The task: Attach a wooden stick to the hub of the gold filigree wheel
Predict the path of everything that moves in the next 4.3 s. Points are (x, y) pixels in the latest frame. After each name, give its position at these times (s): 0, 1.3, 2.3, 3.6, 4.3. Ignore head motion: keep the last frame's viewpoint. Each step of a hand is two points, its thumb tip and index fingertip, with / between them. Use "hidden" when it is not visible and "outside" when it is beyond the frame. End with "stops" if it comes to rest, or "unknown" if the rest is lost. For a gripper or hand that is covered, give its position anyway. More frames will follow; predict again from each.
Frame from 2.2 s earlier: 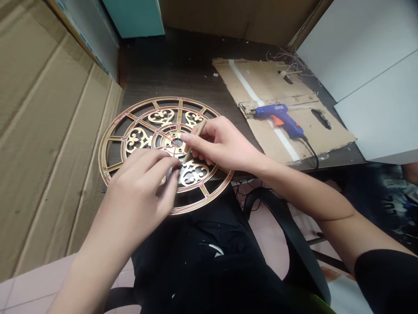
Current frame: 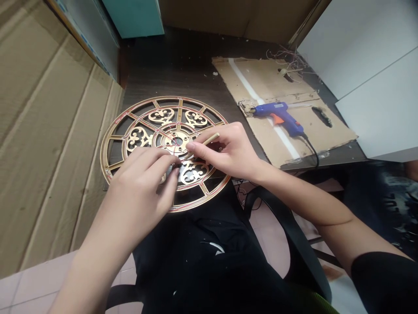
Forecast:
right hand: (184, 149)/(189, 155) (189, 158)/(189, 164) (189, 155)/(188, 161) (189, 153)/(188, 158) (188, 149)/(192, 156)

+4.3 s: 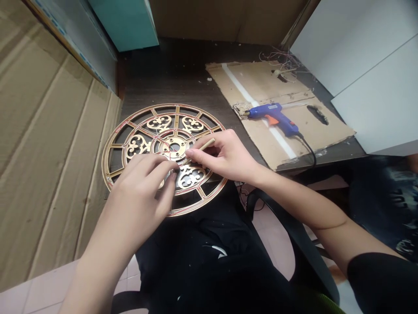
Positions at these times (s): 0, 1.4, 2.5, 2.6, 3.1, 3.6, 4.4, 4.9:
wooden stick: (199, 150) (200, 149) (197, 152) (197, 154) (193, 152) (181, 153) (185, 155) (181, 158)
blue hot glue gun: (272, 114) (272, 114) (272, 114) (272, 114) (272, 114) (272, 114) (272, 111) (245, 114)
left hand: (174, 177)/(182, 170) (177, 179)/(182, 168) (178, 179)/(183, 169) (178, 179)/(184, 169) (176, 177)/(182, 169) (185, 148)/(185, 142) (180, 151)/(178, 148) (172, 150)/(174, 150)
right hand: (184, 156)/(189, 162) (184, 152)/(191, 162) (181, 155)/(185, 164) (181, 157)/(185, 165) (176, 156)/(188, 164) (173, 156)/(185, 164) (262, 121)/(277, 126) (246, 129)/(255, 118)

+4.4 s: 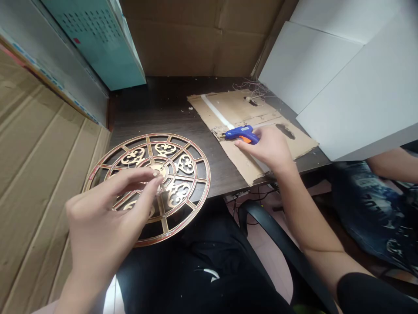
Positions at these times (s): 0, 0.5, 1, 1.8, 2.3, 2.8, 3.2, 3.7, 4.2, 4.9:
blue hot glue gun: (244, 133) (216, 142) (195, 159) (196, 159) (195, 159) (195, 158) (195, 158) (193, 160) stops
right hand: (237, 143)/(251, 145) (220, 153)/(226, 143) (204, 169)/(207, 160) (207, 168)/(207, 160) (208, 167)/(207, 160) (209, 166)/(206, 160) (210, 166)/(206, 159) (208, 166)/(205, 160) (207, 166)/(205, 160) (202, 170)/(205, 161)

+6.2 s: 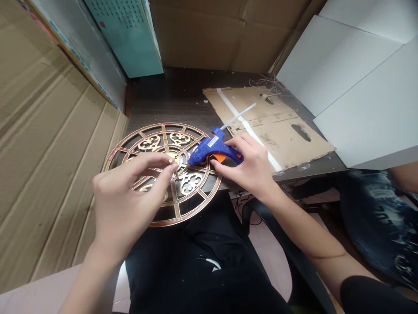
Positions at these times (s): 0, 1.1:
blue hot glue gun: (214, 147) (255, 123)
right hand: (217, 160)/(223, 152) (171, 171)/(178, 170)

